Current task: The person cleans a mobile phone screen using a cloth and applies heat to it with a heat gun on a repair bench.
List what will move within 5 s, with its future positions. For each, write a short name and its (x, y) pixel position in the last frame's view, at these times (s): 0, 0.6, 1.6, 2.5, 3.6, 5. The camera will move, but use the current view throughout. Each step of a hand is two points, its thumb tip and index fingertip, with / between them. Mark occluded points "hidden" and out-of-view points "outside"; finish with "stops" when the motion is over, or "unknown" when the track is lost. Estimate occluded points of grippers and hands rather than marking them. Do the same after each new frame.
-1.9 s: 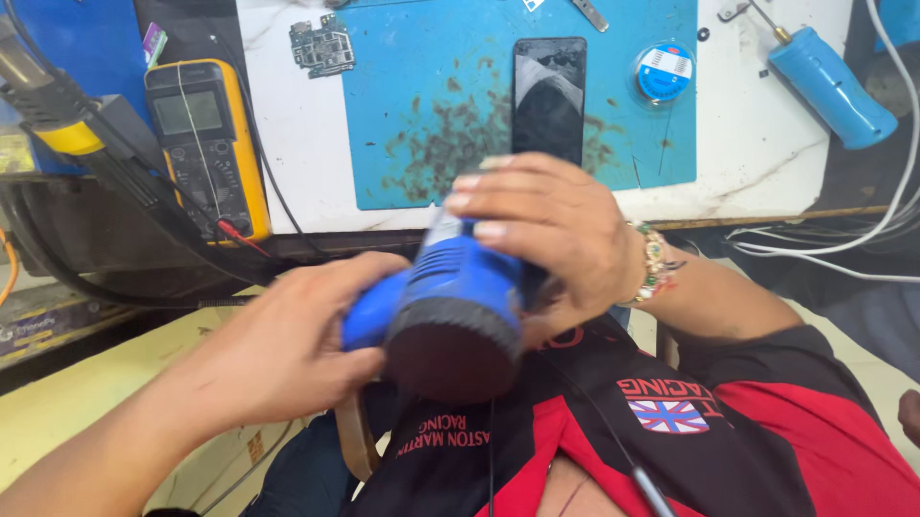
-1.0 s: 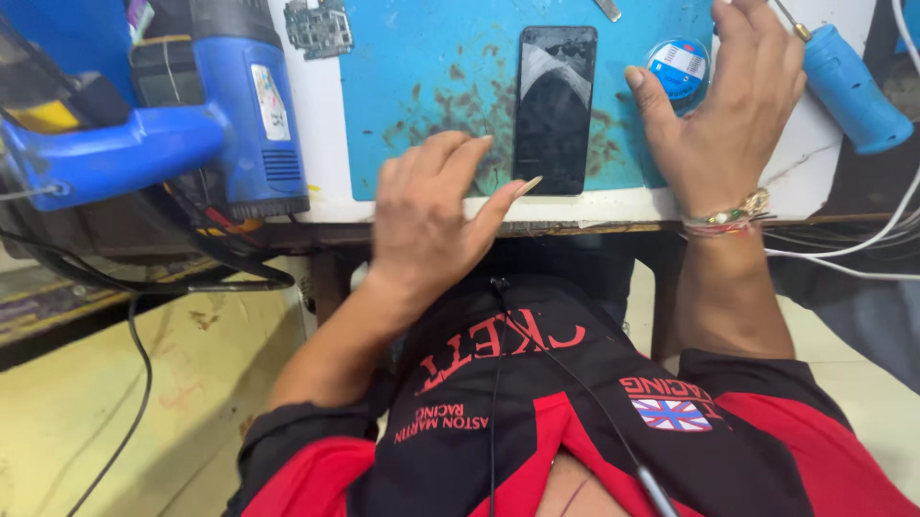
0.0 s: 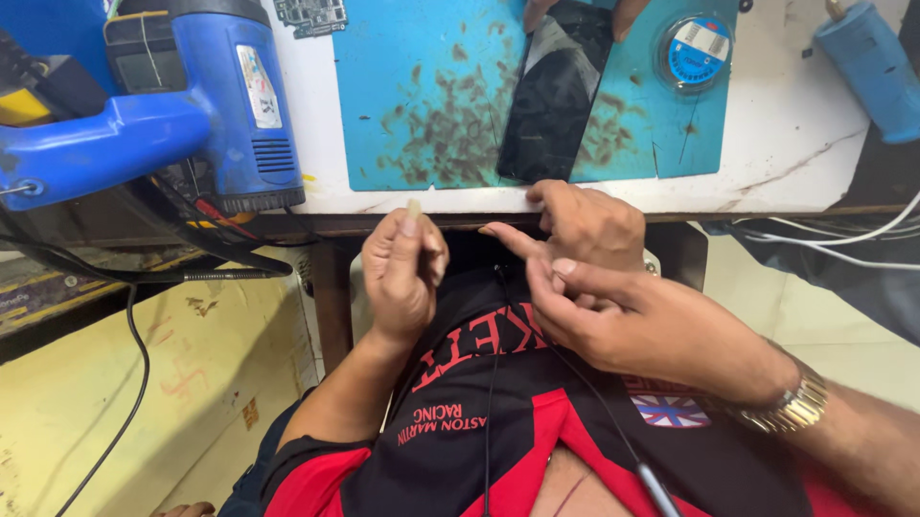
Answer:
wire spool with blue label: (696, 52) (696, 52) (696, 52) (701, 55) (789, 42) (867, 94)
left hand: (406, 217)/(428, 250) (492, 209)/(525, 220) (489, 223)/(510, 224) (306, 165)/(313, 146) (434, 100)/(435, 55) (504, 123)/(512, 81)
right hand: (571, 302)/(544, 272) (591, 290)/(570, 307) (696, 298)/(661, 314) (566, 239)/(508, 210) (605, 176)/(553, 188) (596, 191)/(548, 198)

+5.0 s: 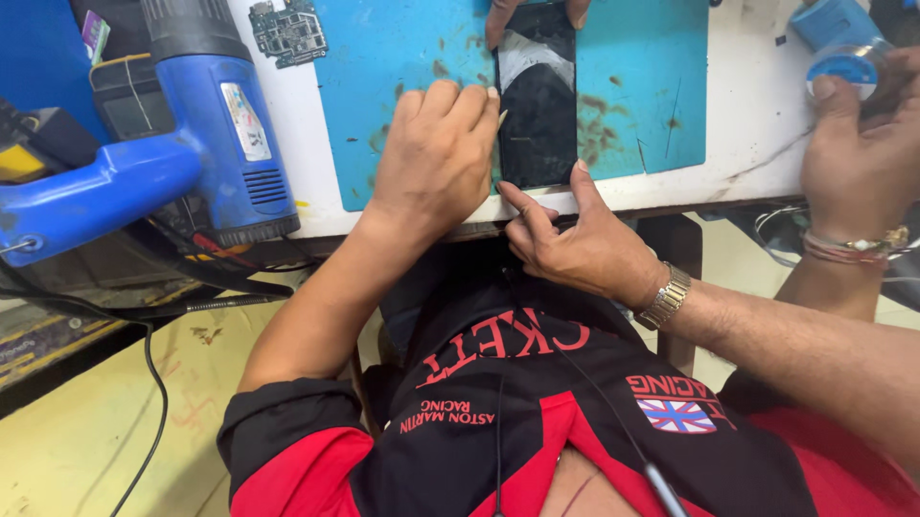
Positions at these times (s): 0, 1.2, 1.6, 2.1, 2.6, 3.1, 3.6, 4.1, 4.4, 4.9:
wire spool with blue label: (842, 76) (832, 92) (614, 46) (811, 164) (637, 85) (707, 230) (667, 154) (662, 194) (720, 294) (628, 127)
left hand: (487, 134)/(492, 92) (487, 143)/(491, 116) (382, 294)/(380, 274) (465, 141)/(477, 83) (339, 253)/(332, 241) (423, 158)/(430, 99) (368, 238)/(359, 216) (366, 226)/(350, 199) (490, 136)/(481, 96) (383, 332)/(380, 314)
right hand: (585, 191)/(538, 203) (582, 176)/(545, 214) (566, 202)/(562, 211) (597, 211)/(610, 210) (595, 211)/(577, 178) (590, 209)/(570, 177) (594, 214)/(592, 189) (598, 213)/(588, 186) (596, 214)/(549, 182) (607, 216)/(578, 180)

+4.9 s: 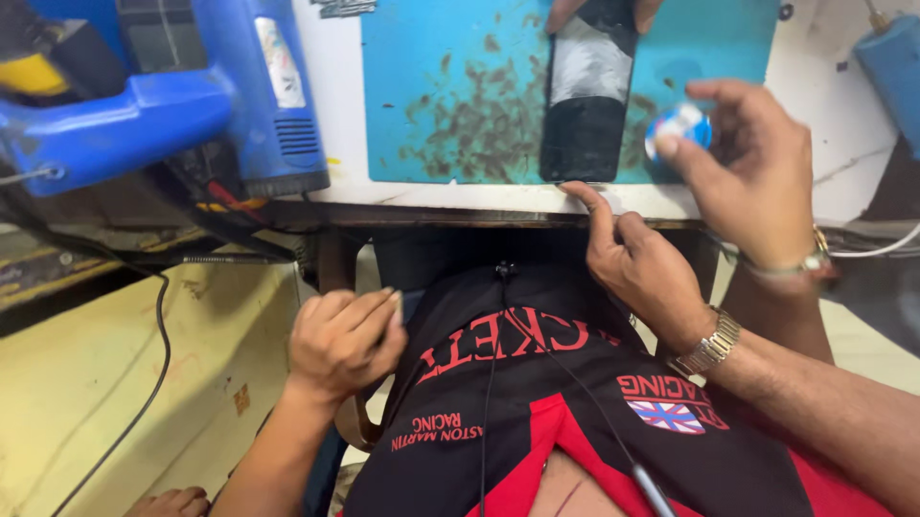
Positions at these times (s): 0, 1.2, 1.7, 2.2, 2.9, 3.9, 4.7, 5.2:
wire spool with blue label: (680, 134) (764, 177) (696, 160) (750, 336) (686, 120) hidden (540, 264) (647, 197)
left hand: (397, 312)/(396, 294) (440, 277)/(441, 253) (355, 284)/(348, 273) (539, 156)/(530, 135) (341, 348)/(326, 362) (450, 292)/(451, 239) (542, 290)/(555, 242) (376, 132)/(420, 125)
right hand: (639, 223)/(614, 182) (647, 227)/(599, 181) (650, 226)/(596, 181) (645, 221)/(587, 175) (654, 219)/(596, 172) (634, 233)/(614, 195) (550, 277)/(550, 236) (635, 213)/(690, 187)

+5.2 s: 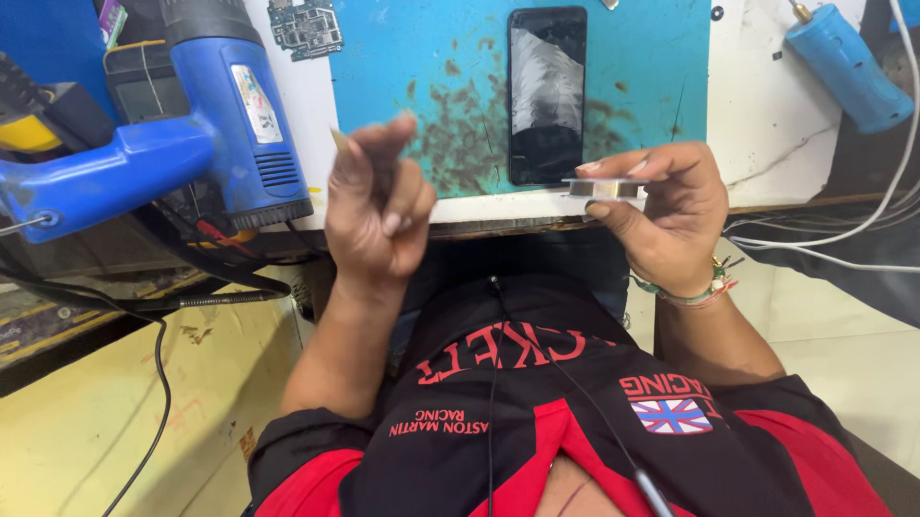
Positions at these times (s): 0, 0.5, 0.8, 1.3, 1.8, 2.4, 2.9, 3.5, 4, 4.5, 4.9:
wire spool with blue label: (604, 190) (642, 132) (691, 78) (687, 43) (684, 48) (643, 30) (778, 67) (694, 41) (713, 58) (821, 20) (665, 61)
left hand: (340, 153)/(379, 142) (438, 160)/(444, 201) (491, 76)/(469, 102) (472, 41)/(477, 6) (489, 112)/(497, 79) (485, 243)/(480, 239) (499, 179)/(513, 136) (501, 257)/(495, 245) (517, 279)/(503, 269) (542, 235)/(522, 196) (517, 318)/(503, 318)
right hand: (596, 206)/(641, 176) (639, 139)/(663, 94) (683, 81)/(713, 47) (671, 45)/(716, 19) (669, 52)/(712, 16) (634, 43)/(664, 2) (765, 91)/(807, 57) (690, 67)/(724, 43) (701, 79)/(744, 52) (805, 58)/(821, 39) (663, 83)/(693, 60)

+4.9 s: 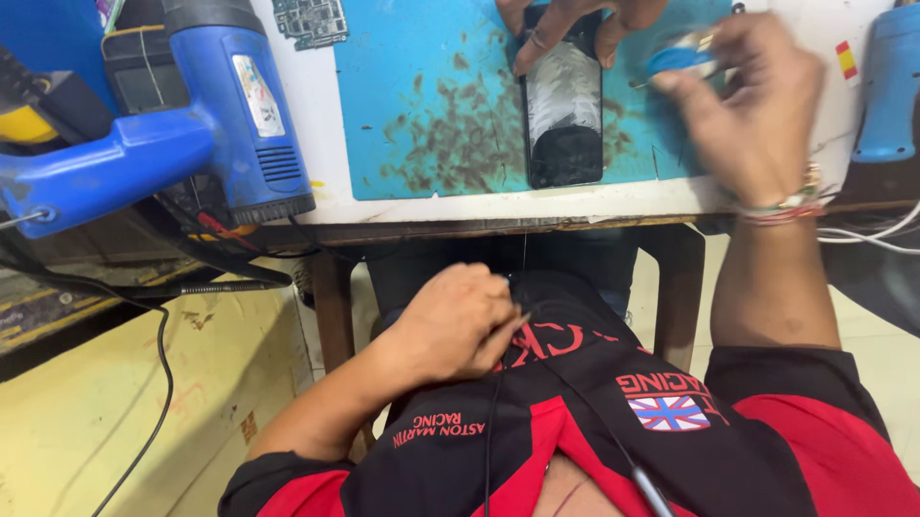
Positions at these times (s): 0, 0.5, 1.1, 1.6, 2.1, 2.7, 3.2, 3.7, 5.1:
wire spool with blue label: (681, 60) (684, 49) (687, 35) (755, 50) (725, 103) (679, 183) (653, 160) (716, 88) (669, 159)
left hand: (519, 320)/(505, 319) (517, 225)/(509, 187) (482, 354)/(466, 351) (472, 276)/(480, 244) (411, 308)/(391, 317) (592, 272)/(603, 248) (387, 118)/(421, 138) (485, 78)/(470, 112) (468, 78)/(474, 41)
right hand: (678, 83)/(711, 60) (806, 47)/(844, 38) (682, 69)/(709, 40) (738, 83)/(780, 65) (851, 83)/(889, 59) (657, 214)/(695, 185) (651, 176)/(675, 148) (713, 112)/(752, 59) (658, 166)/(679, 139)

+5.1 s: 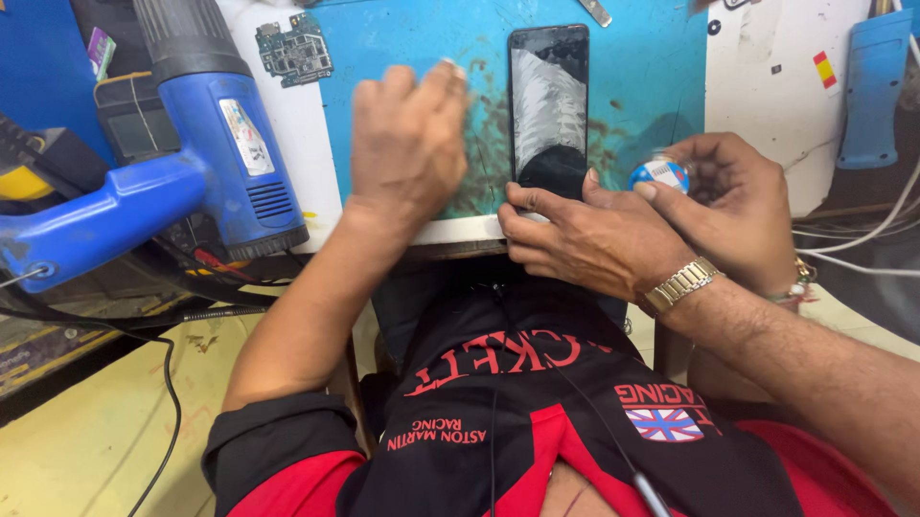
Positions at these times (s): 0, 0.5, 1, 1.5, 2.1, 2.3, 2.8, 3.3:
wire spool with blue label: (660, 177) (670, 193) (688, 141) (855, 60) (766, 64) (739, 65) (676, 67) (654, 38)
left hand: (455, 109)/(459, 73) (435, 100)/(426, 67) (399, 132)/(386, 96) (491, 162)/(498, 110) (468, 259)/(469, 232) (462, 231)/(459, 205) (432, 203)/(427, 174) (425, 221)/(420, 194)
right hand: (648, 185)/(668, 157) (663, 209)/(669, 166) (645, 178)/(649, 150) (581, 168)/(513, 194) stops

